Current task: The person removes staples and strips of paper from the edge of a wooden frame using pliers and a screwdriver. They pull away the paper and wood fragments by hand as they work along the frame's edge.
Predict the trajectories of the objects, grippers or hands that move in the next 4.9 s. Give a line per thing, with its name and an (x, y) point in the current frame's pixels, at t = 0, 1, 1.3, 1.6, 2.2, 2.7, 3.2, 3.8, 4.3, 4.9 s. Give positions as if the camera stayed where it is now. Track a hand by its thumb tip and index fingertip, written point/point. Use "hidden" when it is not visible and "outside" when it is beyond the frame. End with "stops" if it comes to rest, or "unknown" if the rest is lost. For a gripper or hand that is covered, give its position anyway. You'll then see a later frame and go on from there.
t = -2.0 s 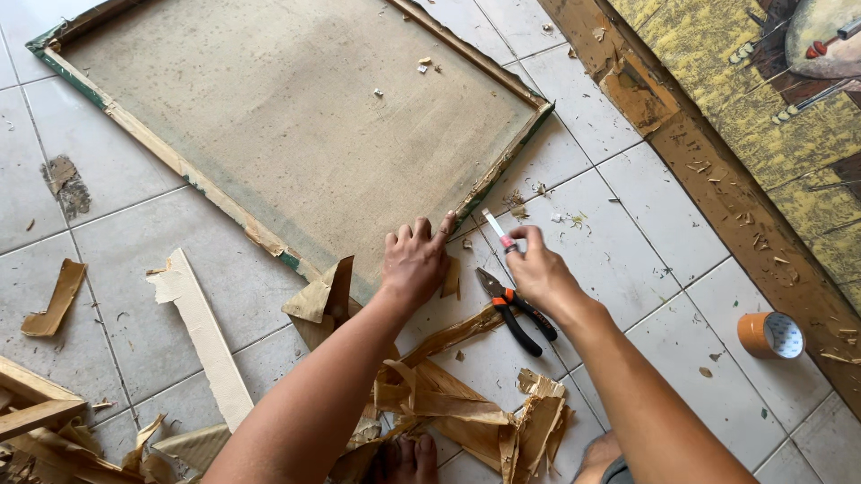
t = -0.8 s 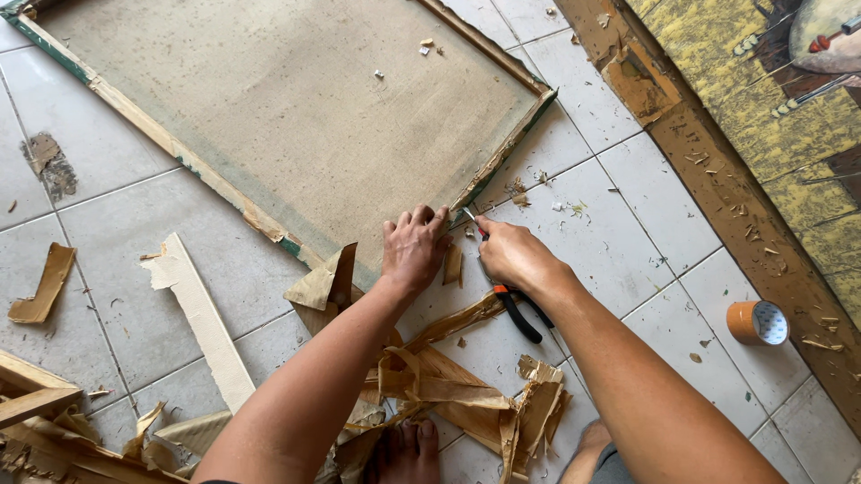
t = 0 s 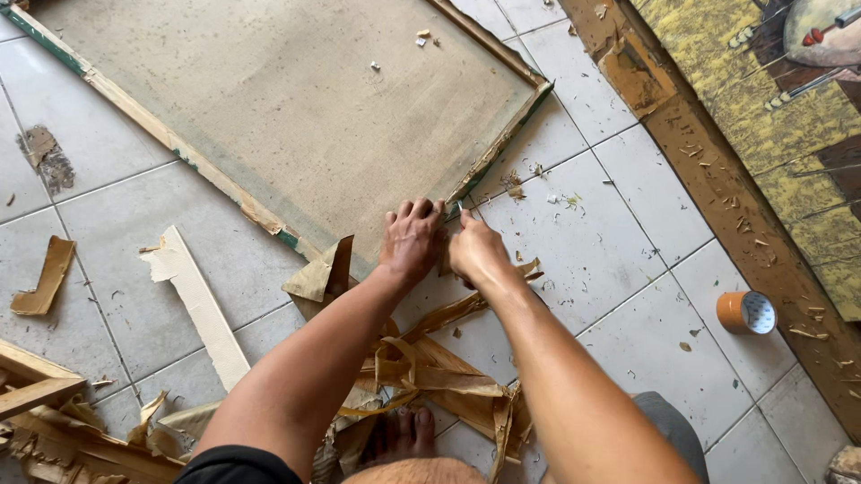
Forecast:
screwdriver with red and dark handle: (471, 237) (460, 244) (469, 243) (452, 269) (436, 259) (432, 258) (437, 259) (535, 225) stops
pliers with black and orange handles: (510, 295) (510, 295) (510, 295) (510, 295) (510, 295) (510, 295) (510, 295) (501, 288) (496, 223) (486, 210)
left hand: (443, 232)/(440, 204) (375, 169)/(422, 178) (436, 247)/(421, 217) (435, 244)/(426, 213) (429, 242)/(427, 210) (428, 242)/(426, 210) (432, 240)/(427, 208) (432, 241)/(424, 209) (433, 240)/(432, 208) (434, 240)/(432, 207)
right hand: (455, 239)/(458, 218) (466, 222)/(445, 214) (472, 243)/(474, 219) (461, 254)/(456, 227) (439, 242)/(447, 230) (432, 246)/(440, 227) (447, 223)/(431, 223) (498, 286)/(514, 280) (492, 231)/(506, 234) (479, 218)/(494, 218)

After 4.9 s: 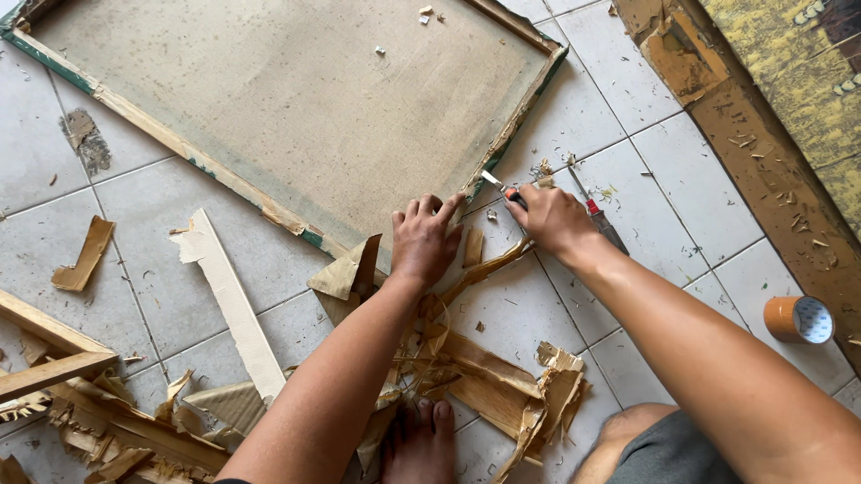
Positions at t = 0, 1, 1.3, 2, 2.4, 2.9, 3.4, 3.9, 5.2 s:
pliers with black and orange handles: (518, 200) (521, 210) (505, 212) (500, 236) (508, 284) stops
left hand: (460, 231)/(460, 197) (460, 231)/(452, 202) (461, 231)/(452, 204) (460, 229)/(451, 203) (458, 231)/(448, 203) (459, 229)/(450, 203) (460, 229)/(449, 202) (457, 231)/(447, 206) (451, 235)/(439, 192)
right hand: (509, 209)/(525, 209) (515, 214)/(531, 214) (511, 220)/(517, 207) (498, 209)/(500, 228) (513, 247)/(539, 250) (474, 184)/(473, 175) (464, 199)/(464, 193) (459, 215)/(454, 207) (455, 198)/(462, 203)

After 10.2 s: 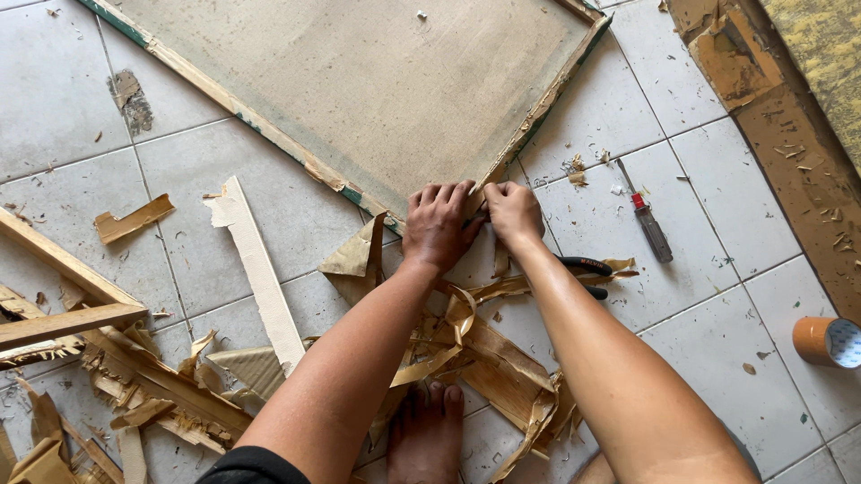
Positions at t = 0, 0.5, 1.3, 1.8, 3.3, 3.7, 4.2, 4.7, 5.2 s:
screwdriver with red and dark handle: (643, 211) (643, 211) (643, 211) (643, 211) (643, 211) (643, 211) (643, 211) (643, 211) (559, 213)
small torn strip of brown paper: (490, 183) (487, 186) (497, 182) (493, 184) (489, 186) (491, 185) (498, 179) (513, 183) (513, 183)
right hand: (488, 189)/(486, 200) (483, 190)/(488, 196) (508, 186)/(513, 183) (491, 183)/(490, 191) (488, 189)/(495, 190) (494, 185)/(498, 182) (491, 190)/(492, 180) (592, 191)/(623, 166) (553, 214)/(556, 206)

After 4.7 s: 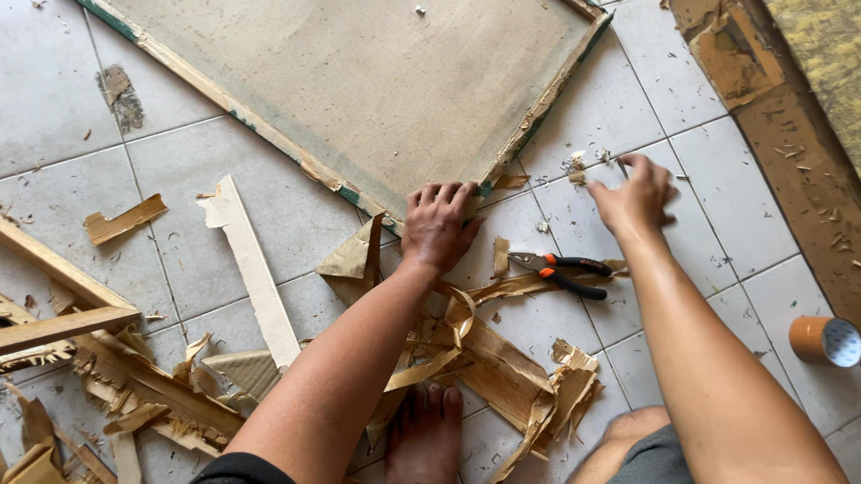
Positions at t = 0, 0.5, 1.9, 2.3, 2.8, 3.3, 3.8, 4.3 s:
screwdriver with red and dark handle: (642, 204) (558, 213) (499, 245) (488, 244) (548, 215) (533, 242) stops
pliers with black and orange handles: (558, 269) (558, 269) (558, 269) (558, 269) (558, 269) (557, 271) (537, 193) (530, 203)
right hand: (590, 190)/(622, 164) (551, 214)/(555, 206) (487, 243)/(496, 218) (478, 222)/(491, 210) (546, 208)/(550, 202) (556, 294)/(561, 275) (530, 213)/(543, 201) (515, 208)/(534, 224)

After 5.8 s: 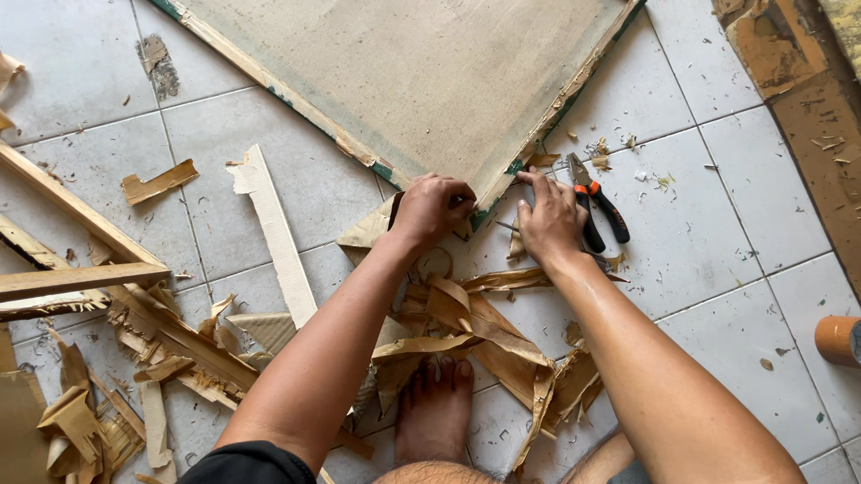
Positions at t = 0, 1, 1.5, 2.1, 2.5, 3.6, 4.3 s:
left hand: (472, 206)/(472, 202) (503, 197)/(503, 185) (504, 185)/(497, 185) (516, 188)/(508, 184) (521, 196)/(506, 180) (496, 186)/(503, 191) (498, 187)/(502, 194)

